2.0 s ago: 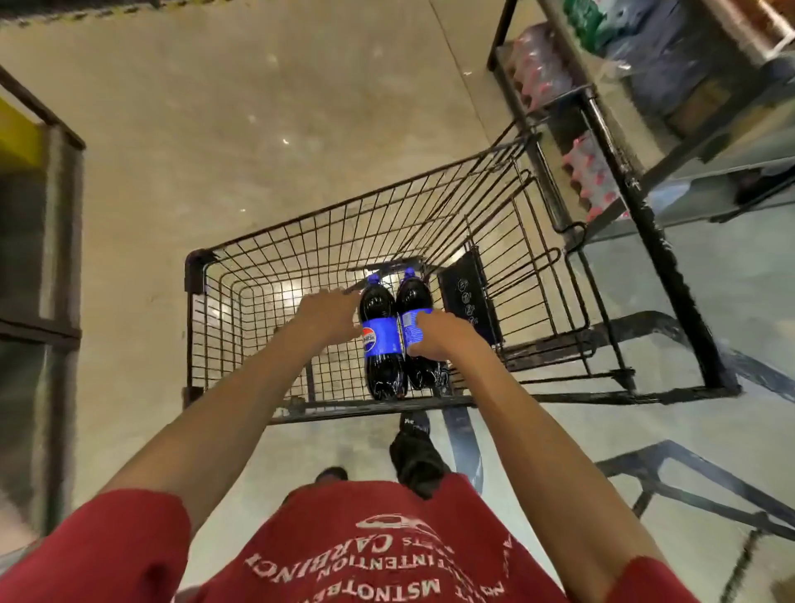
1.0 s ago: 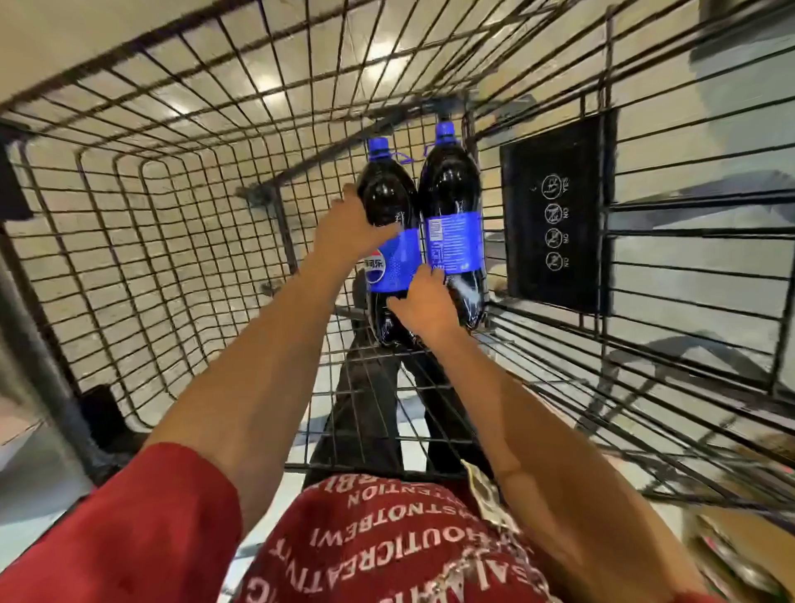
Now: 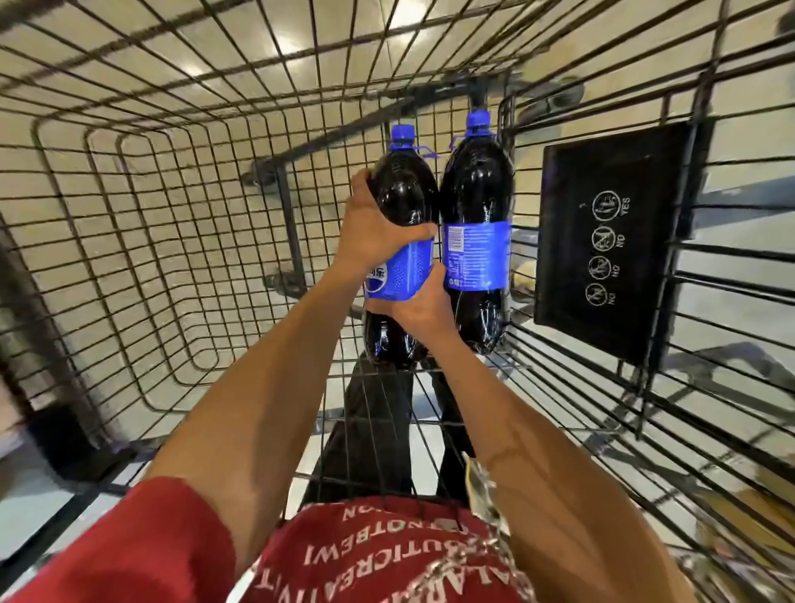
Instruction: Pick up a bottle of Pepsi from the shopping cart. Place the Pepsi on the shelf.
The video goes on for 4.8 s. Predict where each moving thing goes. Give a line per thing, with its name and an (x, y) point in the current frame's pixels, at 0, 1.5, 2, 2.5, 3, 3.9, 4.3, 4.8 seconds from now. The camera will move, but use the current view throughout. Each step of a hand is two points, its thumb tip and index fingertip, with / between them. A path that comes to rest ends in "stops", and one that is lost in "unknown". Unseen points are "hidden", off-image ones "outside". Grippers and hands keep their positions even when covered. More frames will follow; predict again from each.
large Pepsi bottle with blue cap: (400, 246) outside outside outside outside outside outside outside
right hand: (368, 306)/(420, 271) outside unknown

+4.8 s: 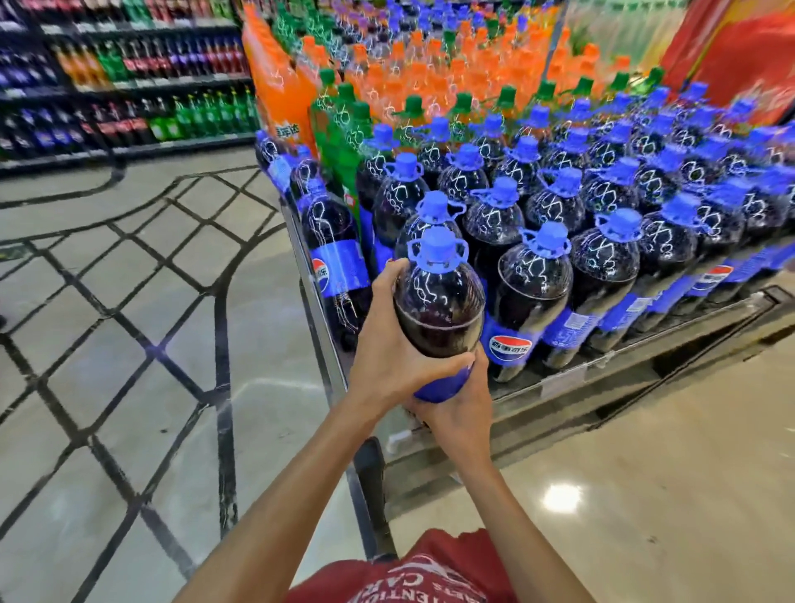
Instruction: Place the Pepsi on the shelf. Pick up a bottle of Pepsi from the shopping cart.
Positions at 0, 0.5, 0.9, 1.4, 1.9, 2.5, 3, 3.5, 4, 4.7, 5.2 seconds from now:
large Pepsi bottle with blue cap: (437, 323) (453, 326) (453, 337) (458, 334) (460, 331) (453, 321) (424, 306) (424, 306) hidden hidden hidden
left hand: (470, 358)/(412, 265) (479, 345)/(433, 254) (477, 356)/(432, 271) (480, 358)/(441, 269) (482, 361)/(438, 273) (444, 351)/(437, 303) (591, 494)/(590, 440) outside unknown
right hand: (402, 398)/(451, 338) (416, 372)/(478, 329) (415, 382)/(474, 340) (419, 379)/(477, 347) (417, 382)/(480, 350) (450, 388)/(481, 356) (627, 563)/(657, 528) outside unknown

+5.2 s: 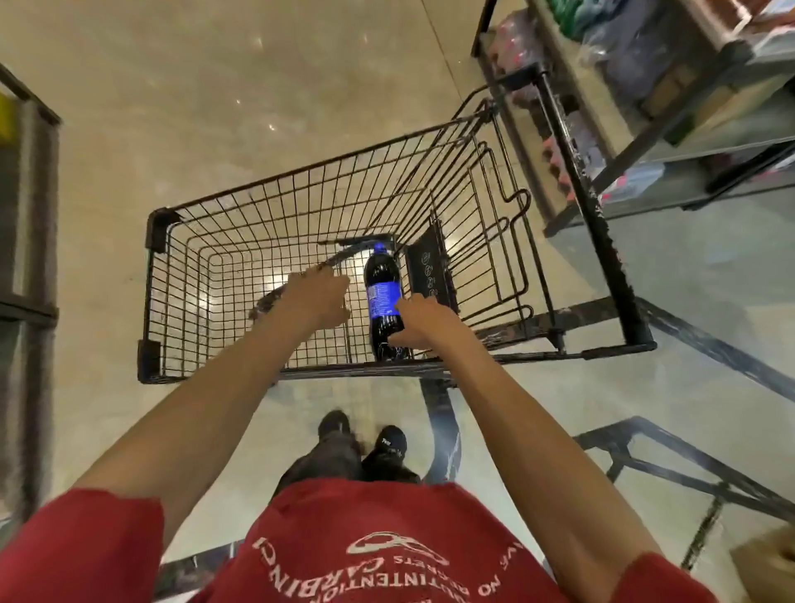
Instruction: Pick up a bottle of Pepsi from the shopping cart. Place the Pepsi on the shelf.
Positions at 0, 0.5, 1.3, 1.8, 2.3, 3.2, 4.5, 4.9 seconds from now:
large Pepsi bottle with blue cap: (385, 301) (385, 301) (384, 292) (384, 292) (381, 290) (319, 215) outside hidden
left hand: (347, 312)/(337, 292) (364, 285)/(359, 270) (398, 276)/(367, 270) (398, 277)/(371, 268) (395, 280)/(369, 262) (337, 202)/(272, 176) unknown
right hand: (391, 339)/(402, 310) (381, 326)/(394, 310) (372, 325)/(402, 314) (367, 319)/(401, 316) (362, 320)/(391, 317) (334, 284)/(344, 241) outside outside

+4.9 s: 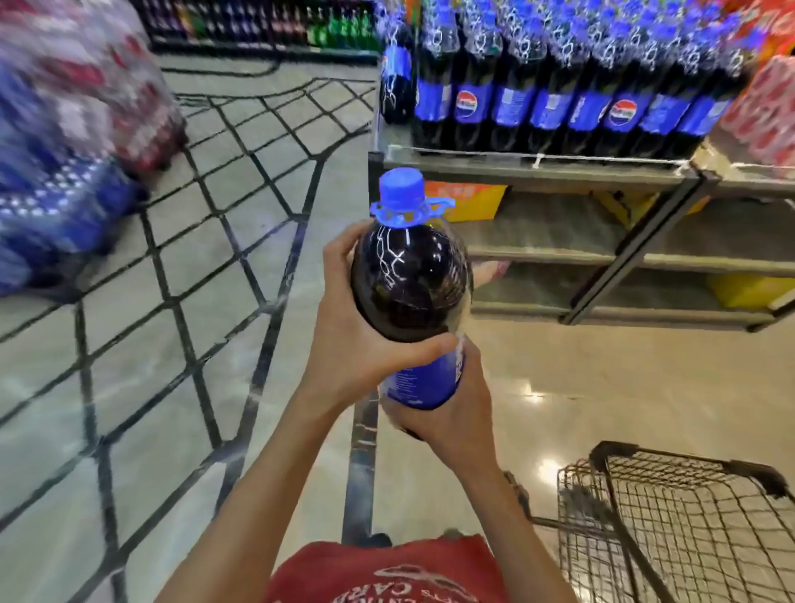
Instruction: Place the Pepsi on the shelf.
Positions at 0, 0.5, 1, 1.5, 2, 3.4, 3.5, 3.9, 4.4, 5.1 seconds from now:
large Pepsi bottle with blue cap: (415, 301) (353, 189) (350, 100) (340, 60) (357, 36) (397, 58) (397, 54) (401, 59) stops
left hand: (446, 342)/(381, 232) (376, 201)/(317, 130) (368, 114)/(320, 53) (350, 69)/(321, 20) (360, 42)/outside (386, 65)/(394, 21) (388, 63)/(396, 19) (393, 66)/(400, 25) (393, 70)/(395, 29) (387, 73)/(396, 31)
right hand: (380, 402)/(439, 336) (339, 276)/(384, 225) (340, 176)/(377, 142) (330, 129)/(367, 105) (343, 97)/(377, 76) (373, 105)/(411, 104) (373, 101)/(411, 100) (375, 106)/(410, 108) (377, 113)/(414, 110) (377, 114)/(408, 113)

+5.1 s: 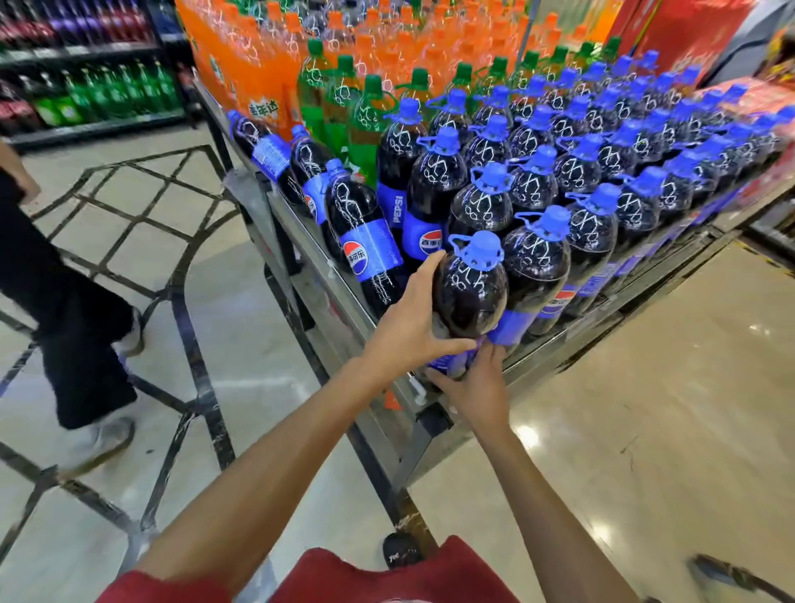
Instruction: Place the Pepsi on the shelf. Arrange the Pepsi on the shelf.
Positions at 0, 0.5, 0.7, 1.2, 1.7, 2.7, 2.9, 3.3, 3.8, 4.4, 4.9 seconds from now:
large Pepsi bottle with blue cap: (366, 244) (366, 244) (366, 244) (366, 244) (366, 244) (360, 232) (361, 227) (378, 226) (405, 243) (415, 263) (421, 254)
left hand: (474, 345)/(438, 252) (354, 356)/(349, 312) (298, 356)/(295, 314) (253, 308)/(247, 276) (292, 227)/(291, 209) (357, 212)/(345, 197) (353, 204)/(352, 189) (375, 225)/(367, 178) (373, 248)/(408, 187) (370, 260)/(432, 214) (379, 254)/(439, 208)
right hand: (425, 372)/(469, 343) (411, 392)/(430, 372) (364, 367)/(377, 338) (329, 302)/(347, 282) (343, 243)/(374, 225) (344, 275)/(396, 250) (347, 274)/(402, 250) (361, 278)/(419, 263) (375, 282)/(430, 296) (384, 275)/(419, 312) (384, 271)/(424, 308)

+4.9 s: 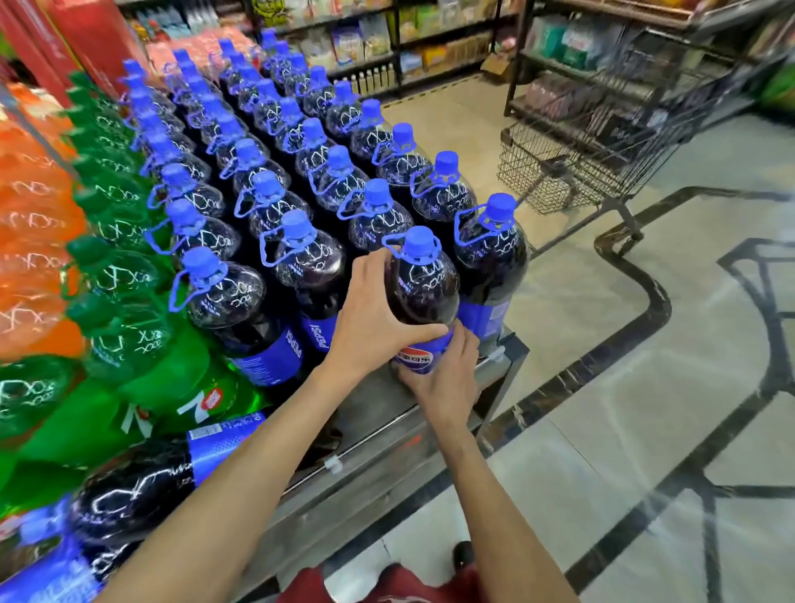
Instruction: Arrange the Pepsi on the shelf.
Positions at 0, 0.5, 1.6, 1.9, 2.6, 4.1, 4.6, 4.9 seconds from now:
large Pepsi bottle with blue cap: (199, 470) (199, 470) (199, 470) (199, 470) (199, 470) (196, 464) (225, 426) (274, 386)
left hand: (443, 331)/(398, 255) (454, 327)/(400, 254) (448, 329)/(396, 255) (435, 331)/(393, 256) (314, 464)/(280, 419) (173, 470)/(103, 505) (241, 436)/(135, 442) (302, 407)/(203, 390)
right hand: (392, 364)/(454, 319) (398, 363)/(453, 314) (400, 368)/(453, 317) (411, 370)/(457, 316) (399, 427)/(392, 378) (268, 494)/(243, 419) (290, 469)/(280, 386) (317, 443)/(324, 359)

